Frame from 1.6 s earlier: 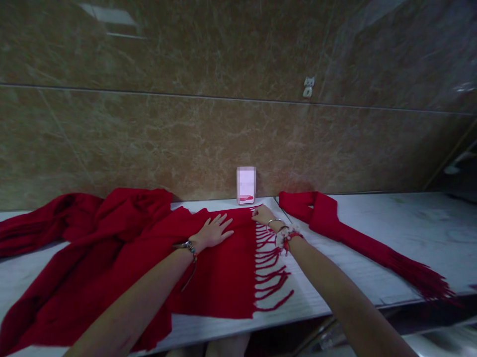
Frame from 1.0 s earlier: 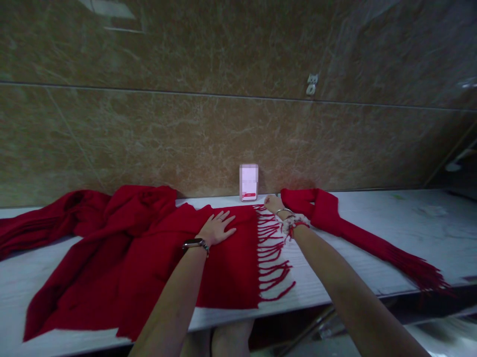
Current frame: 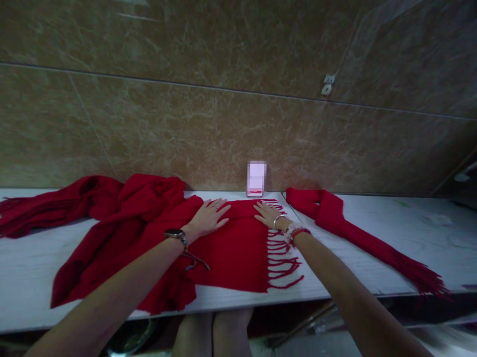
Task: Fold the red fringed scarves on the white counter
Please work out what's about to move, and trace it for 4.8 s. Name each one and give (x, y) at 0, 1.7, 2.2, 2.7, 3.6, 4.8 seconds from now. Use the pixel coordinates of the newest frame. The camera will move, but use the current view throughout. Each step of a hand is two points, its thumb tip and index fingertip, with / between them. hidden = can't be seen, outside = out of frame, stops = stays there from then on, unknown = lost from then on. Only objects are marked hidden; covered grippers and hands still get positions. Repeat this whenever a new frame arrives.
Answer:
red fringed scarf: (192, 253) (199, 246) (205, 248) (204, 246) (205, 222) (191, 220)
left hand: (226, 219)/(229, 207) (113, 214)/(124, 198) (165, 271)/(174, 232) (141, 268)/(154, 229) (117, 224)/(122, 228) (53, 224)/(52, 223)
right hand: (254, 216)/(252, 207) (271, 248)/(261, 231) (246, 242)/(242, 223) (249, 238)/(246, 221) (255, 229)/(255, 216) (257, 228)/(258, 216)

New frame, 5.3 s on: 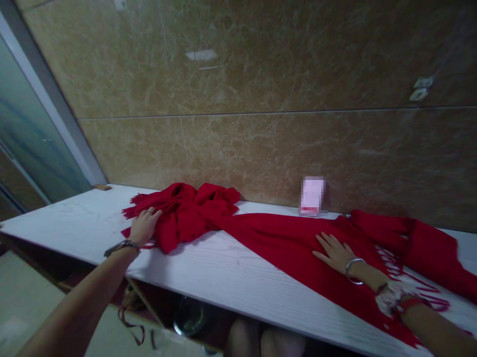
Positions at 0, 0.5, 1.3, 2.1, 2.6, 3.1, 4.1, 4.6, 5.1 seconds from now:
red fringed scarf: (246, 228) (244, 229) (242, 228) (247, 254) (247, 259) (256, 264) (270, 264) (263, 266) (257, 268)
left hand: (159, 222)/(165, 217) (182, 227)/(177, 206) (193, 211)/(201, 213) (250, 246)/(248, 223) (263, 239)/(257, 222) (285, 230)/(277, 217) (308, 241)/(299, 226) unknown
right hand: (313, 251)/(315, 237) (262, 252)/(261, 232) (254, 239)/(247, 237) (302, 271)/(298, 246) (299, 279)/(293, 252) (315, 247)/(319, 235) (389, 240)/(393, 230) (338, 231)/(329, 224) (333, 241)/(326, 231)

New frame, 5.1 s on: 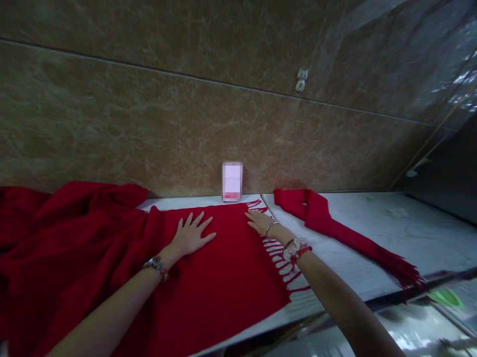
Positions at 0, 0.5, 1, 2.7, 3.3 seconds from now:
right hand: (250, 222)/(245, 214) (247, 236)/(242, 223) (257, 226)/(257, 218) (243, 255)/(241, 237) (271, 258)/(267, 239)

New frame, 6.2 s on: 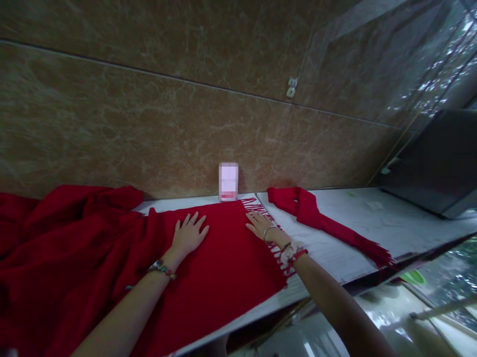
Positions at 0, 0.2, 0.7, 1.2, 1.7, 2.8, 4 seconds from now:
red fringed scarf: (175, 281) (177, 280) (175, 282) (167, 274) (162, 279) (156, 278) (157, 279)
right hand: (247, 226)/(245, 215) (259, 218)/(258, 212) (235, 229)/(235, 217) (250, 231)/(251, 217) (251, 234)/(244, 223) (215, 235)/(215, 221) (215, 237)/(210, 221)

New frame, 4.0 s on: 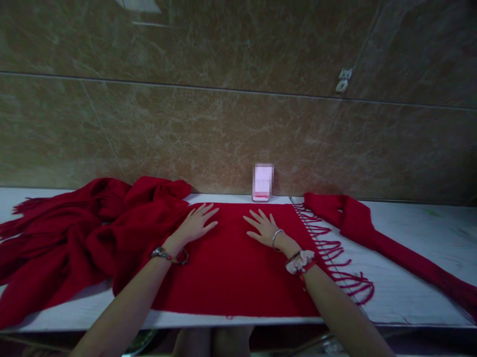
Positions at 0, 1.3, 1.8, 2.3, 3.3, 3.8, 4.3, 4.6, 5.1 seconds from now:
red fringed scarf: (198, 258) (200, 258) (211, 259) (210, 259) (213, 258) (210, 258) (209, 257) (203, 258) (198, 255)
left hand: (216, 223)/(217, 210) (227, 216)/(226, 209) unknown

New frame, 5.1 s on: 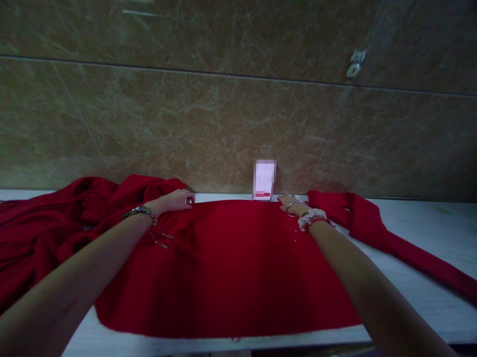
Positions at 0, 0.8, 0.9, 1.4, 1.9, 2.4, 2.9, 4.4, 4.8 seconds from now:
red fringed scarf: (194, 263) (182, 263) (179, 280) (185, 281) (198, 234) (204, 233) (205, 232) (199, 230) (200, 230)
left hand: (189, 206)/(192, 206) (165, 210)/(165, 210) (147, 243)/(148, 245) (209, 269)/(213, 246) (216, 229)/(219, 216) (226, 236)/(232, 223) (232, 255)/(240, 232) (233, 245)/(233, 247) (231, 247)/(231, 248)
right hand: (277, 206)/(276, 203) (319, 217)/(315, 216) (332, 243)/(329, 242) (285, 260)/(282, 239) (273, 227)/(270, 214) (270, 231)/(266, 216) (264, 236)/(262, 220) (259, 250)/(255, 240) (263, 247)/(254, 245)

